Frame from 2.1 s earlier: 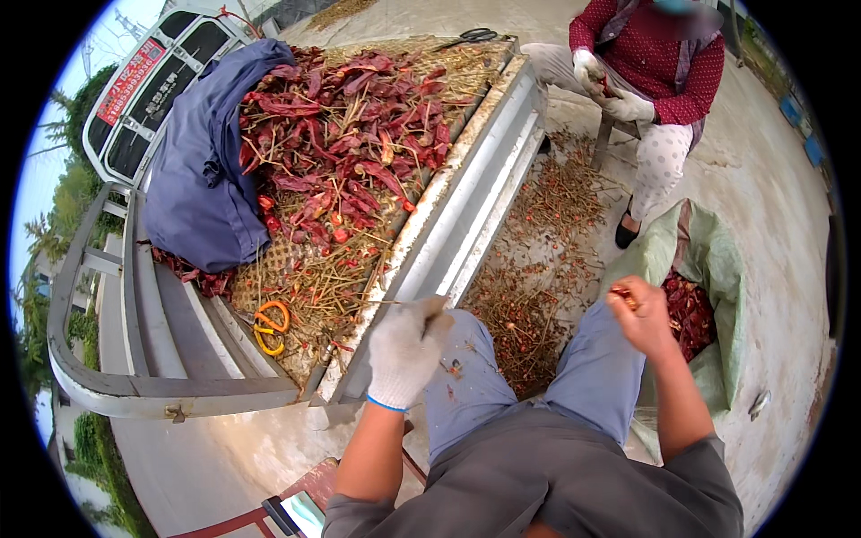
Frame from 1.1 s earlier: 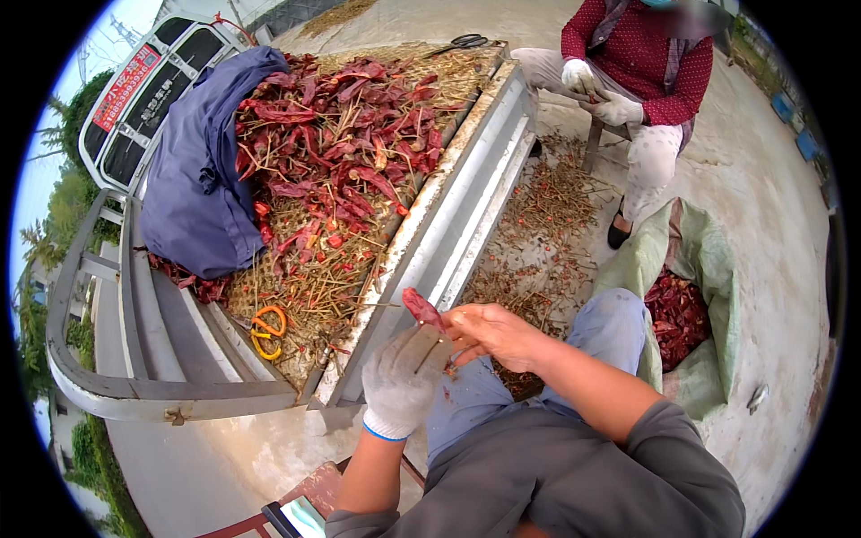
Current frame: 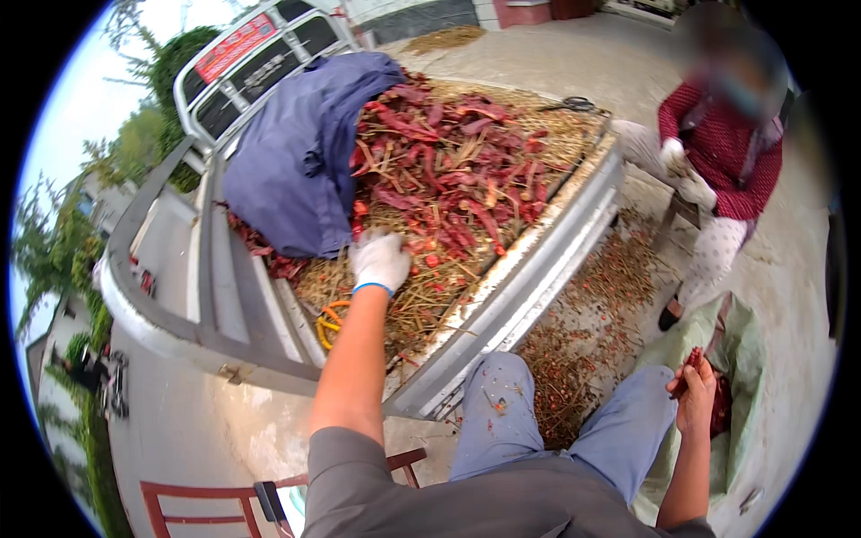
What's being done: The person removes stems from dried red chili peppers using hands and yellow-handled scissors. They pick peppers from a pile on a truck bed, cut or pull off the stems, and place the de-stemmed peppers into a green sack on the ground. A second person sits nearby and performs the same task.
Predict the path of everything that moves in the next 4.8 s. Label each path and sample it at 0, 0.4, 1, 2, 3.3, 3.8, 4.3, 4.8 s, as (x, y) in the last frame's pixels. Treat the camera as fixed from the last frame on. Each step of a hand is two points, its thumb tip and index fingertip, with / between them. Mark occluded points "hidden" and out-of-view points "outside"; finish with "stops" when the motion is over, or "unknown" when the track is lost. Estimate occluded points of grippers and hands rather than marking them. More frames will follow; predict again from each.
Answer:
long dried red chili pepper: (691, 363) (665, 354) (647, 362) (564, 404) (612, 362) (605, 367) (608, 364) hidden
small bunch of dried red chilies: hidden hidden (363, 227) (551, 362) (580, 387) (571, 385) (555, 380) (560, 383)
left hand: (405, 253)/(401, 243) (408, 249)/(407, 236) (365, 232)/(367, 225) (547, 375)/(554, 354) (539, 383)/(533, 352) (550, 396)/(549, 381) (538, 381)/(540, 369) (540, 383)/(542, 368)
right hand: (689, 366)/(689, 365) (665, 355)/(663, 353) (638, 365)/(640, 358) (545, 409)/(550, 393) (594, 362)/(584, 378) (589, 362)/(576, 372) (587, 362)/(576, 365) (551, 395)/(554, 392)

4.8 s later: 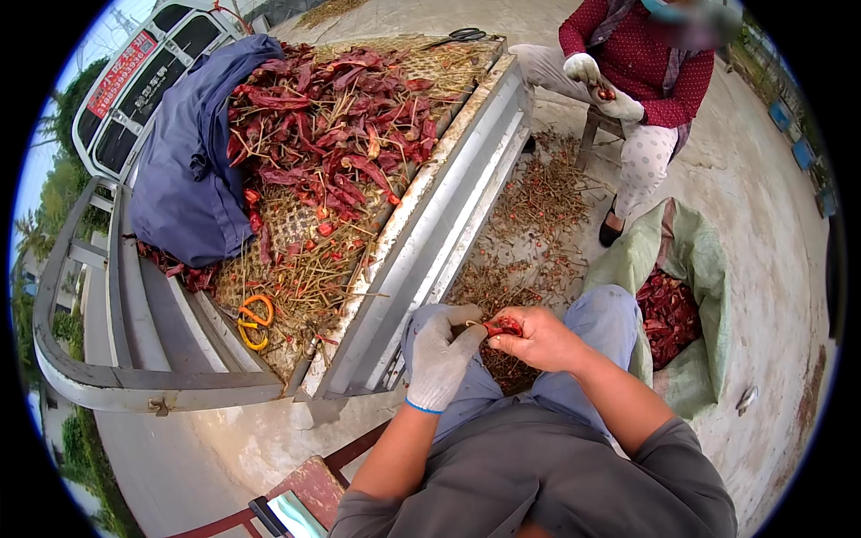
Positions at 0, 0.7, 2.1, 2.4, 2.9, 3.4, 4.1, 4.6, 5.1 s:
small bunch of dried red chilies: (498, 327) (510, 334) (492, 325) (493, 337) (488, 355) (539, 336) (560, 333) (558, 337) (480, 295)
small red chili piece: hidden hidden hidden hidden hidden hidden (332, 229) (326, 223) (405, 297)
left hand: (475, 332)/(474, 315) (487, 339)/(482, 341) (481, 333)/(476, 302) (474, 351)/(461, 342) (472, 363)/(460, 363) (462, 343)/(450, 336) (313, 233)/(313, 226) (325, 221)/(322, 211) (383, 295)/(403, 254)
right hand: (491, 342)/(495, 337) (502, 329)/(500, 342) (496, 337)/(496, 315) (504, 345)/(515, 333) (490, 370)/(502, 358) (527, 318)/(523, 335) (556, 311)/(549, 323) (551, 314)/(545, 323) (464, 314)/(450, 293)

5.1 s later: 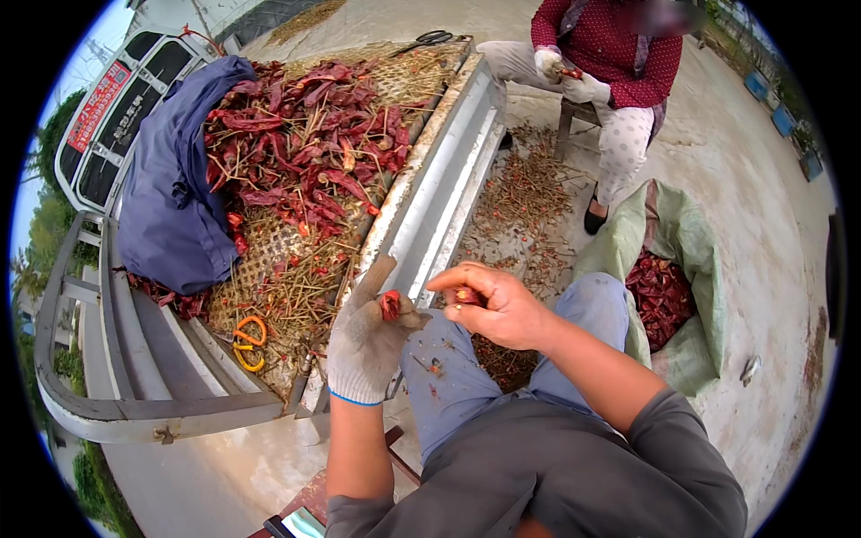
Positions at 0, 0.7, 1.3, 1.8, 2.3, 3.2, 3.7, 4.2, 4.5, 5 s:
small bunch of dried red chilies: (464, 296) (480, 301) (488, 318) (583, 270) hidden hidden hidden hidden hidden hidden
small red chili piece: (390, 305) (454, 319) (444, 316) hidden hidden hidden hidden hidden hidden hidden
small stemmed red chili: hidden hidden hidden hidden (266, 268) (430, 318) (456, 322) (470, 336) (463, 334) (447, 308)
left hand: (367, 305)/(384, 262) (443, 331)/(440, 302) (427, 322)/(433, 309) (362, 287)/(358, 268) (268, 268)/(262, 269) (425, 322)/(421, 321) (450, 335)/(445, 321) (460, 336)/(461, 336) (445, 323)/(453, 330) (437, 329)/(429, 306)
right hand: (450, 316)/(435, 296) (455, 315)/(467, 328) (470, 339)/(461, 326) (570, 288)/(572, 264) (653, 278)/(655, 264) (470, 300)/(460, 302) (468, 335)/(467, 322) (471, 352)/(485, 343) (481, 352)/(489, 347) (678, 296)/(683, 304)

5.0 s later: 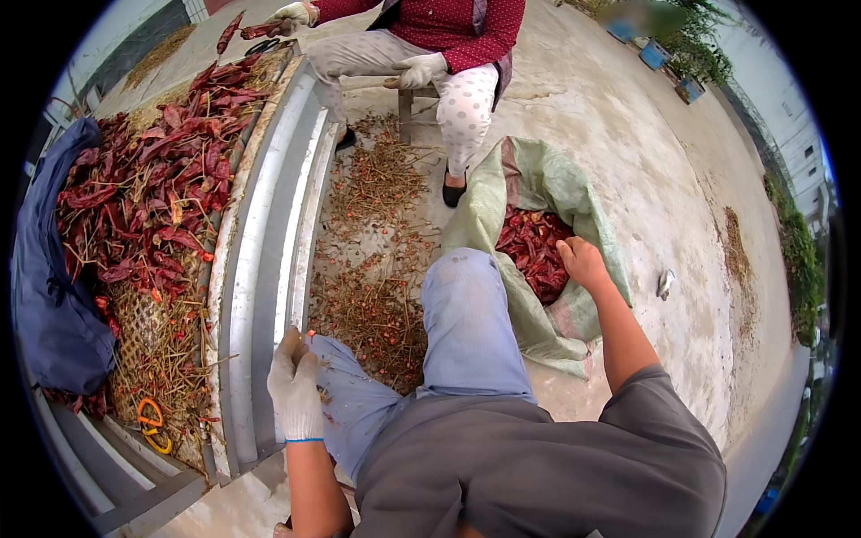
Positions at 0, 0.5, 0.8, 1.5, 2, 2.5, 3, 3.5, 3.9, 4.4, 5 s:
small stemmed red chili: (309, 334) (352, 339) (386, 342) (373, 349) (376, 344) (515, 226) hidden hidden hidden hidden hidden
pale orange-red chili pepper: hidden hidden hidden hidden hidden hidden hidden hidden hidden (104, 345) (247, 356)
left hand: (306, 359)/(293, 337) (386, 349)/(380, 328) (371, 350)/(374, 344) (369, 359)/(370, 357) (356, 349)/(354, 345) (317, 360)/(313, 347) (186, 269)/(161, 240) (147, 252)/(145, 232) (138, 340)/(132, 329) (110, 367)/(92, 356) (225, 371)/(218, 337)
right hand: (553, 242)/(561, 247) (419, 302)/(394, 295) (387, 328)/(370, 327) (371, 340)/(386, 357) (373, 322)/(390, 344) (511, 231)/(511, 229) (454, 258)/(448, 244) (418, 285)/(412, 274) (419, 281)/(413, 270) (413, 278)/(408, 266) (294, 387)/(253, 365)

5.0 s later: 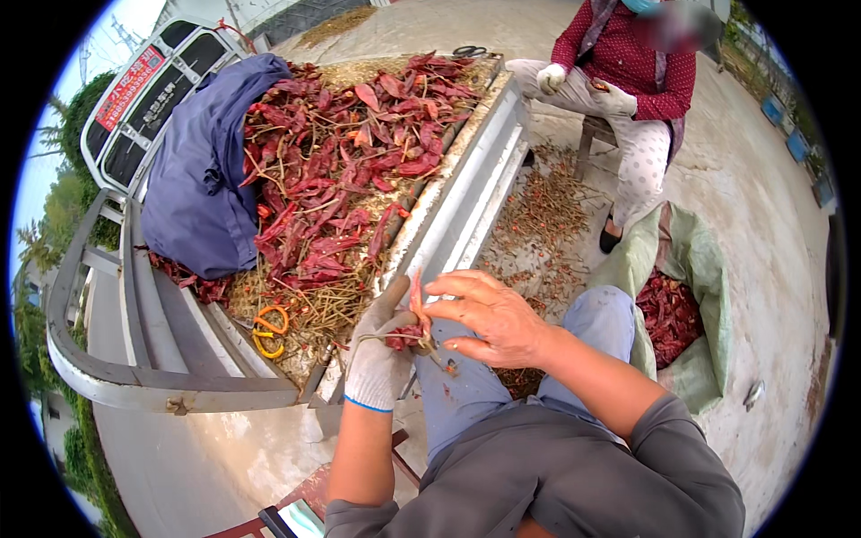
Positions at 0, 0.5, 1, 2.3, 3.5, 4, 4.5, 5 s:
pale orange-red chili pepper: (418, 304) hidden hidden hidden (516, 339) (515, 340) (488, 345) (373, 378)
dark red dried chili pepper: (401, 338) (474, 332) (479, 336) (522, 336) (486, 326) (488, 342) (456, 363) (426, 381)
left hand: (394, 307)/(395, 278) (462, 344)/(458, 315) (459, 334)/(457, 325) (466, 347)/(458, 337) (464, 353)/(468, 339) (491, 353)/(485, 318) (482, 351)/(473, 317) (377, 381)/(372, 361)
right hand: (455, 344)/(435, 311) (476, 350)/(466, 325) (478, 347)/(474, 351) (509, 302)/(499, 324) (505, 346)/(488, 313) (493, 343)/(484, 339) (482, 325)/(468, 324) (348, 348)/(348, 331)

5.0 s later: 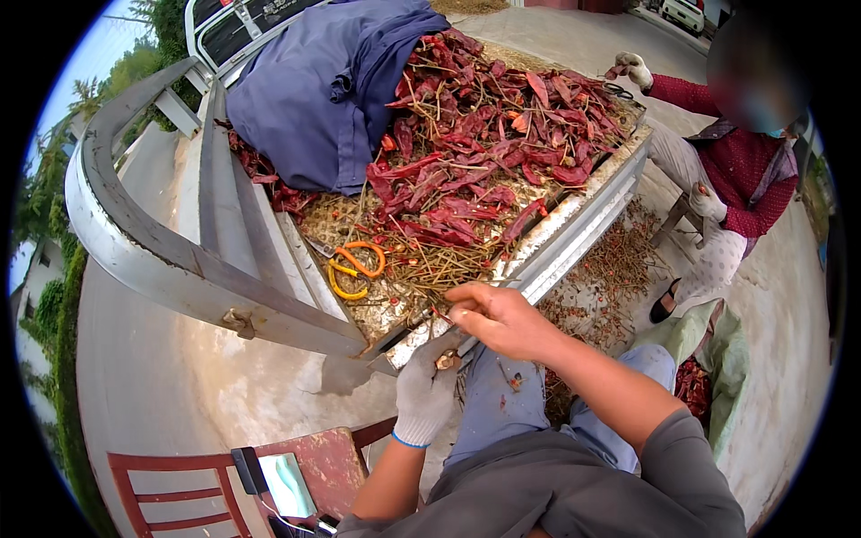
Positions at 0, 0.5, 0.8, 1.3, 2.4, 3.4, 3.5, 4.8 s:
yellow-handled scissors: (354, 268) (341, 271) (359, 264) (585, 397) (606, 408) (509, 341) (488, 335) (385, 290)
pale orange-red chili pepper: (447, 359) (435, 387) (438, 385) (473, 362) (542, 365) (460, 400) (449, 403) (612, 341)
dark red dried chili pepper: (496, 379) (460, 386) (469, 392) (513, 373) (563, 387) (496, 431) (488, 433) (595, 364)
left hand: (451, 363)/(452, 341) (454, 400)/(440, 368) (457, 404)/(447, 378) (500, 378)/(493, 355) (553, 379)/(551, 368) (485, 426)/(491, 411) (472, 431)/(478, 415) (499, 218)/(491, 205)
right hand: (448, 320)/(443, 302) (361, 277)/(358, 271) (381, 281)/(385, 273) (560, 428)/(572, 380) (586, 428)/(599, 391) (518, 364)/(527, 342) (496, 356)/(504, 334) (599, 335)/(591, 333)

